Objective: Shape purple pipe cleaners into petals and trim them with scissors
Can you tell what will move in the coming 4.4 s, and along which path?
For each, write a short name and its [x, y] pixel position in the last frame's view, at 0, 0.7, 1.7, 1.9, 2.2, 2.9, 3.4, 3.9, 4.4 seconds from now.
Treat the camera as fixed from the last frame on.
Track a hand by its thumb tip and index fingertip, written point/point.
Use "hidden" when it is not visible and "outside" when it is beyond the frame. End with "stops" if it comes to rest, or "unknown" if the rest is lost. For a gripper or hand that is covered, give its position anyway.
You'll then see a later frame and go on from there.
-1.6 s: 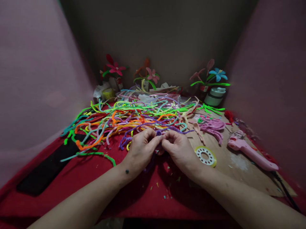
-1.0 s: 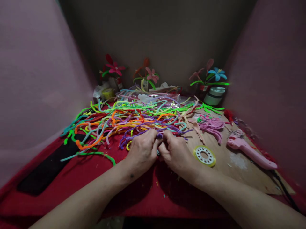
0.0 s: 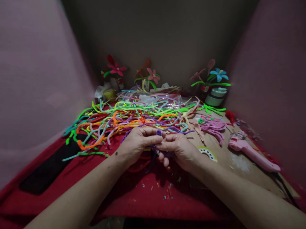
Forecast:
purple pipe cleaner petal: [159, 134] [158, 139] [161, 136] [166, 129] [166, 129] [166, 130] [170, 128] [169, 130] [171, 129]
left hand: [164, 139]/[164, 140] [160, 129]/[158, 140] [158, 127]/[158, 135] [162, 135]/[161, 138] [163, 138]/[158, 145] [162, 138]/[162, 140] [166, 138]/[166, 141] [169, 142]/[169, 148] [170, 145]/[165, 153]
right hand: [156, 146]/[158, 149] [155, 147]/[160, 149] [157, 143]/[159, 145] [162, 134]/[163, 138] [163, 134]/[168, 142] [162, 134]/[164, 137] [165, 130]/[169, 134] [164, 134]/[165, 137] [166, 129]/[171, 135]

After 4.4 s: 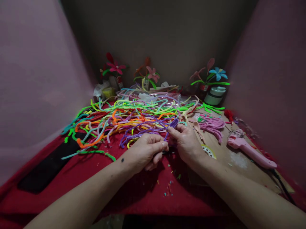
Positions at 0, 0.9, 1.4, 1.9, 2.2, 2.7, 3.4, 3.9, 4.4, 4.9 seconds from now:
purple pipe cleaner petal: [171, 127] [163, 130] [161, 134] [159, 136] [159, 136] [159, 135] [157, 139] [158, 134] [161, 133] [167, 129]
left hand: [170, 143]/[165, 151] [161, 134]/[160, 136] [160, 140]/[158, 143] [155, 142]/[154, 142] [155, 145]/[155, 144] [160, 134]/[159, 135] [160, 132]/[159, 136] [162, 135]/[160, 142] [151, 119]/[150, 129] [161, 134]/[159, 140]
right hand: [166, 127]/[171, 133] [160, 136]/[162, 133] [160, 139]/[162, 137] [158, 140]/[161, 142] [160, 142]/[161, 145] [156, 143]/[159, 137] [154, 143]/[159, 150] [155, 145]/[159, 146] [157, 139]/[159, 143] [162, 133]/[165, 138]

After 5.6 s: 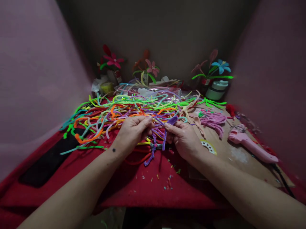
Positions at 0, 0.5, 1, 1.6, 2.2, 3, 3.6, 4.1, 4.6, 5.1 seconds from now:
purple pipe cleaner petal: [169, 123] [167, 124] [167, 125] [166, 125] [164, 128] [163, 126] [164, 128] [164, 125] [166, 125] [167, 123]
left hand: [153, 118]/[153, 129] [166, 134]/[163, 134] [164, 135]/[162, 141] [164, 134]/[161, 141] [163, 131]/[158, 140] [164, 129]/[163, 136] [166, 132]/[165, 137] [163, 130]/[161, 130] [163, 129]/[163, 126] [165, 130]/[163, 130]

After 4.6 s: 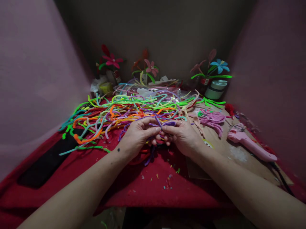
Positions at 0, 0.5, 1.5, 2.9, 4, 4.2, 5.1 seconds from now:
purple pipe cleaner petal: [165, 125] [166, 122] [160, 129] [163, 123] stops
left hand: [163, 128]/[163, 125] [164, 129]/[162, 130] [163, 132]/[166, 132] [164, 128]/[156, 133] [160, 128]/[160, 131] [161, 134]/[161, 136] [163, 131]/[160, 137]
right hand: [161, 128]/[161, 131] [162, 127]/[164, 128] [159, 138]/[164, 143] [160, 127]/[162, 135] [160, 130]/[163, 133] [161, 130]/[165, 134] [162, 128]/[160, 130]

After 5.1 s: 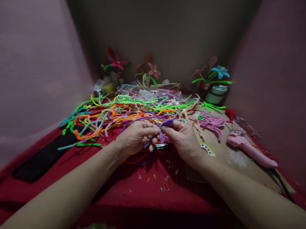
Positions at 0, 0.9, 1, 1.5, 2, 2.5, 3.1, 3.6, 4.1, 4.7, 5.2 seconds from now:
purple pipe cleaner petal: [164, 124] [163, 128] [163, 128] [164, 127] [163, 126] [167, 125] [167, 126] [164, 128] [165, 126] [180, 110] [198, 127]
left hand: [162, 131]/[159, 136] [157, 125]/[160, 134] [158, 126]/[164, 139] [161, 134]/[156, 144] [157, 123]/[164, 136] [160, 135]/[158, 143] [165, 135]/[166, 143] [164, 134]/[166, 141] [162, 132]/[164, 138] [182, 118]/[178, 123] [180, 107]/[177, 111]
right hand: [161, 128]/[159, 129] [164, 125]/[174, 133] [163, 126]/[172, 133] [161, 128]/[163, 133] [162, 123]/[164, 129] [162, 125]/[166, 130] [160, 127]/[161, 132] [170, 117]/[166, 126] [163, 124]/[162, 123] [150, 153]/[170, 161] [144, 169]/[163, 169]

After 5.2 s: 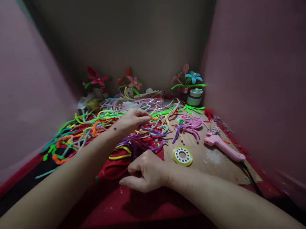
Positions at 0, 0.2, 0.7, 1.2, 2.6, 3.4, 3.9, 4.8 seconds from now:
long purple pipe cleaner: hidden hidden [133, 139] [137, 136] [120, 141] [102, 125] [97, 129] [121, 135]
left hand: [154, 119]/[153, 122] [135, 130]/[137, 130] [128, 140]/[130, 139] [127, 136]/[128, 139] [130, 136]/[136, 133] [103, 117]/[106, 121] [91, 114]/[94, 118] [121, 127]/[127, 130]
right hand: [120, 186]/[141, 182] [126, 193]/[142, 188] [137, 144]/[143, 150] [144, 137]/[144, 140] [136, 139]/[135, 141] [133, 148]/[135, 156] [134, 154]/[138, 162] [125, 151]/[123, 157]

